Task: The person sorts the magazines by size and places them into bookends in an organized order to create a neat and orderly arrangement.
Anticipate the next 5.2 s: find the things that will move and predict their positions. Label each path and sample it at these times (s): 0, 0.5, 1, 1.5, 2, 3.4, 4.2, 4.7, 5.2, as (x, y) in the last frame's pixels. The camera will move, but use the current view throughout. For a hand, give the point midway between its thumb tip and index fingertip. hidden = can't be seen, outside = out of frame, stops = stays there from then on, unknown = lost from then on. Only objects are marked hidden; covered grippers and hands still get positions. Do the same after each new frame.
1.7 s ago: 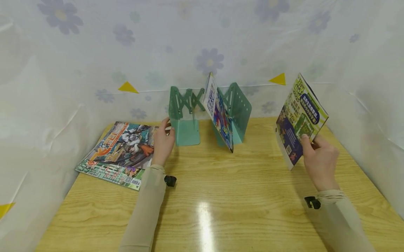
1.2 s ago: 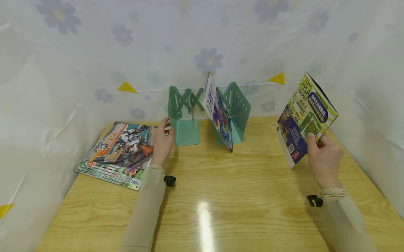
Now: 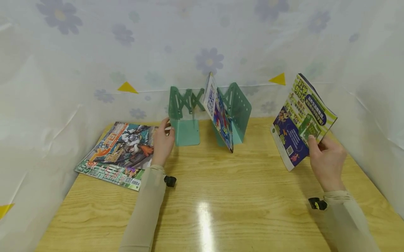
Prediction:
magazine with green-and-purple back and dark front cover: (302, 122) (297, 122) (296, 126) (293, 131) (292, 134) (267, 139) (257, 131) (252, 125) (247, 120)
right hand: (313, 135) (308, 138) (306, 143) (304, 149) (303, 154) (281, 159) (269, 146) (263, 140) (257, 136)

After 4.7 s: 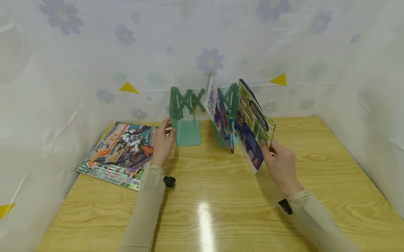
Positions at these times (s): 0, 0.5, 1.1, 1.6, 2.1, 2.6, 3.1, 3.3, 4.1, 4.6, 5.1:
magazine with green-and-purple back and dark front cover: (252, 126) (248, 121) (245, 116) (242, 112) (240, 110) (234, 111) (228, 109) (221, 109) (218, 109) (219, 109) (221, 111)
right hand: (263, 141) (257, 137) (252, 130) (249, 128) (247, 122) (243, 120) (236, 118) (231, 119) (222, 122) (221, 124) (225, 122)

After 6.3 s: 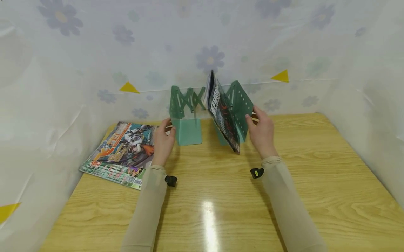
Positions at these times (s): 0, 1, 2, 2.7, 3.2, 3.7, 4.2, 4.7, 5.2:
left hand: (176, 122) (166, 114) (130, 131) (116, 145) (115, 152) (115, 155) (114, 151) (108, 152) (111, 146)

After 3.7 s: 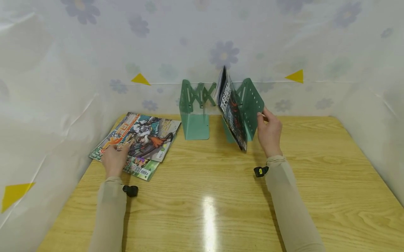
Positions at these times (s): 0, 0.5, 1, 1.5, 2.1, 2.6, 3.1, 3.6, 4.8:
comic magazine with orange title: (143, 137) (143, 136) (143, 136) (140, 135) (140, 135) (140, 135) (137, 130) (133, 125) (134, 117)
left hand: (123, 146) (122, 142) (116, 141) (120, 137) (117, 142) (120, 140) (119, 133) (120, 126) (129, 124)

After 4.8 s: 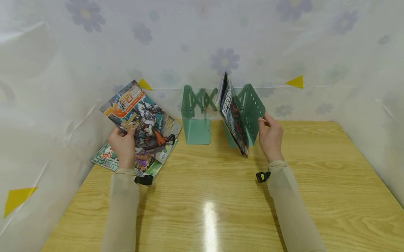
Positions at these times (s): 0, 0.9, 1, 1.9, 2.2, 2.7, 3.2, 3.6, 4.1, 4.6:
comic magazine with orange title: (143, 122) (148, 119) (149, 119) (158, 121) (159, 121) (158, 123) (158, 127) (157, 129) (157, 135) (155, 138)
left hand: (134, 128) (141, 122) (141, 122) (149, 130) (151, 133) (151, 133) (152, 137) (150, 138) (150, 149) (150, 155)

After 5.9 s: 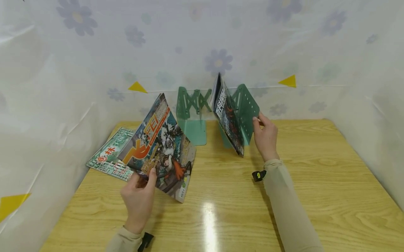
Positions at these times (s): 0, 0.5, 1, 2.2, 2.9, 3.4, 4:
comic magazine with orange title: (162, 150) (169, 148) (167, 144) (173, 133) (173, 131) (177, 129) (179, 123)
left hand: (155, 170) (159, 166) (158, 163) (165, 150) (164, 150) (167, 144) (171, 138)

